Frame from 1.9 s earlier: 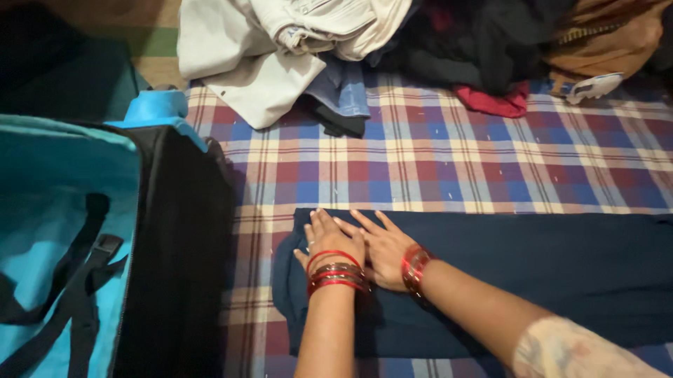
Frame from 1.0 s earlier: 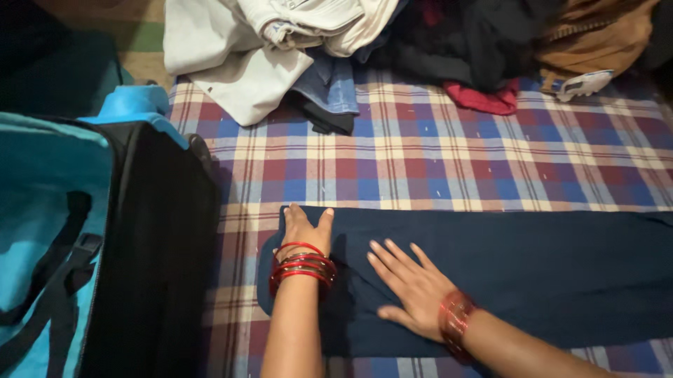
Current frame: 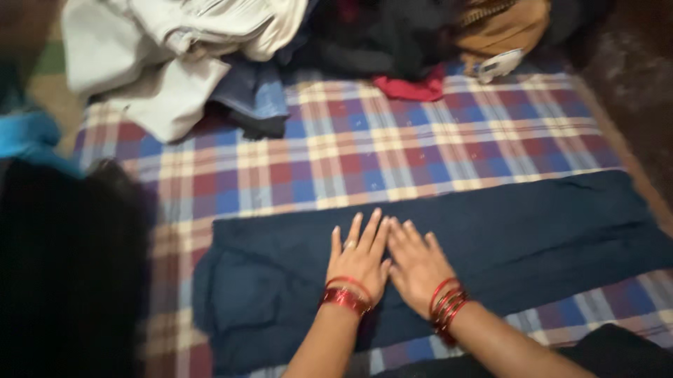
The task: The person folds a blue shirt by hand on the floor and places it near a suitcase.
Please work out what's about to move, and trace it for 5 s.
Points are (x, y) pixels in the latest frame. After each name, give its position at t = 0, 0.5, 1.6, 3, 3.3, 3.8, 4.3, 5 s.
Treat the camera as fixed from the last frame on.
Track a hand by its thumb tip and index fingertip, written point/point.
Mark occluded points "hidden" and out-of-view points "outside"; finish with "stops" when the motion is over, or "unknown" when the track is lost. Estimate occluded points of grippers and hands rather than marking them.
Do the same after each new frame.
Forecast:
navy blue shirt: (431, 268) (431, 268) (430, 248) (355, 275) (338, 267) (335, 266) (359, 232) (376, 201)
left hand: (384, 260)/(374, 216) (438, 253)/(427, 208) (484, 247)/(475, 204) (218, 214)/(243, 219) (224, 217)/(234, 224) (221, 257)/(194, 254) (252, 234)/(232, 229) (279, 214)/(267, 195)
right hand: (400, 264)/(404, 227) (443, 238)/(456, 203) (593, 210)/(639, 205) (281, 252)/(294, 209) (228, 277)/(235, 225) (436, 216)/(456, 204) (448, 188)/(453, 184) (371, 181)/(381, 148)

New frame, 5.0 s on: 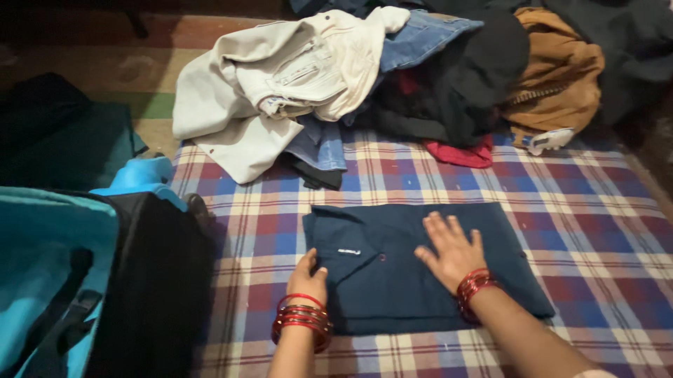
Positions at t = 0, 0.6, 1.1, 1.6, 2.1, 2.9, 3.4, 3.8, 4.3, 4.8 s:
left hand: (322, 268)/(313, 248) (322, 272)/(311, 256) (328, 263)/(325, 239) (306, 259)/(310, 251) (319, 260)/(311, 258) (367, 252)/(346, 216) (353, 291)/(328, 245) (326, 285)/(320, 251) (317, 265)/(294, 251) (299, 253)/(289, 253)
right hand: (415, 246)/(426, 214) (339, 272)/(337, 264) (333, 276)/(328, 262) (332, 269)/(328, 260) (409, 253)/(405, 228) (379, 262)/(370, 234) (374, 287)/(381, 241) (451, 241)/(466, 213) (393, 235)/(412, 205) (314, 236)/(335, 199)

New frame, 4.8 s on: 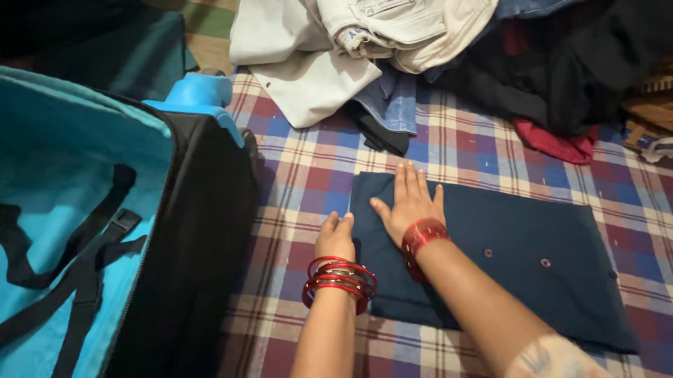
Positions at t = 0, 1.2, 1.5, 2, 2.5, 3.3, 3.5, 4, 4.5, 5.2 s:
left hand: (348, 214)/(334, 211) (386, 219)/(383, 209) (394, 232)/(390, 221) (407, 233)/(395, 214) (478, 266)/(466, 212) (474, 273)/(464, 217) (474, 287)/(473, 227) (413, 278)/(435, 249) (418, 291)/(432, 259) (442, 227)/(428, 188)
right hand: (371, 199)/(402, 163) (415, 276)/(416, 230) (421, 248)/(441, 208) (449, 298)/(475, 247) (483, 270)/(517, 225) (547, 253)/(574, 219) (554, 275)/(570, 236) (594, 344)/(573, 292) (620, 343)/(572, 302) (517, 234)/(549, 205)

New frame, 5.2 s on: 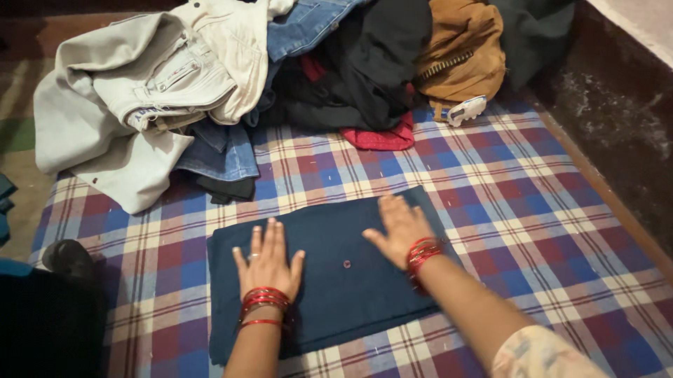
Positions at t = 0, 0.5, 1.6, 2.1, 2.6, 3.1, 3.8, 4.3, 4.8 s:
navy blue shirt: (328, 273) (328, 273) (328, 273) (328, 273) (328, 273) (328, 273) (339, 265) (260, 275) (252, 276)
left hand: (300, 252)/(276, 221) (336, 238)/(328, 198) (328, 265)/(307, 232) (290, 287)/(250, 254) (290, 287)/(251, 250) (288, 288)/(248, 254) (264, 323)/(237, 299) (196, 279)/(218, 274) (216, 306)/(194, 275)
right hand: (365, 231)/(385, 194) (333, 244)/(325, 214) (334, 272)/(325, 226) (357, 285)/(369, 230) (372, 245)/(393, 205) (386, 252)/(408, 213) (431, 234)/(432, 232) (232, 288)/(250, 239) (271, 261)/(260, 241)

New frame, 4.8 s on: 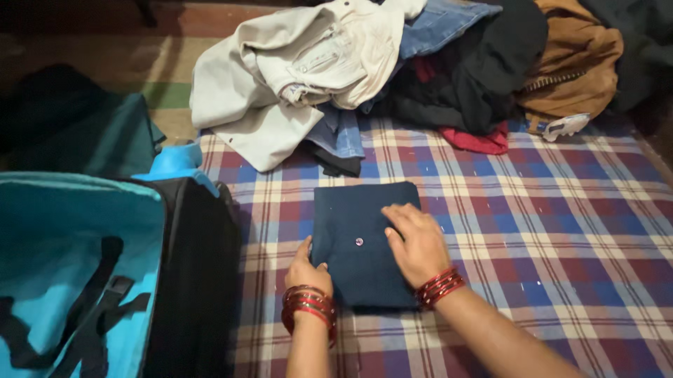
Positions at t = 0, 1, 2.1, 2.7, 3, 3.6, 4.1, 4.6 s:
navy blue shirt: (368, 245) (373, 247) (373, 247) (373, 247) (373, 247) (373, 247) (381, 234) (408, 271)
left hand: (324, 267)/(308, 238) (311, 233)/(310, 240) (291, 233)/(280, 241) (291, 229)/(295, 231) (292, 230)/(283, 232) (319, 238)/(315, 234) (325, 224)/(319, 225) (320, 232)/(342, 241)
right hand: (392, 233)/(382, 215) (315, 235)/(321, 199) (334, 244)/(322, 224) (311, 244)/(325, 205) (313, 280)/(302, 242) (396, 253)/(405, 215) (402, 209)/(398, 216) (426, 314)/(392, 290)

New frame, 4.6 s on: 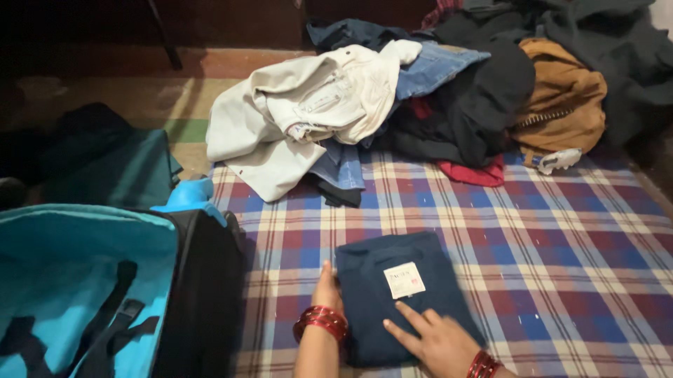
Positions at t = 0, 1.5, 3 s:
navy blue shirt: (402, 297) (395, 289) (45, 307)
left hand: (320, 258)/(342, 267) (359, 262)/(335, 238) outside
right hand: (416, 338)/(383, 313) (403, 263)/(406, 233) (115, 295)/(124, 269)

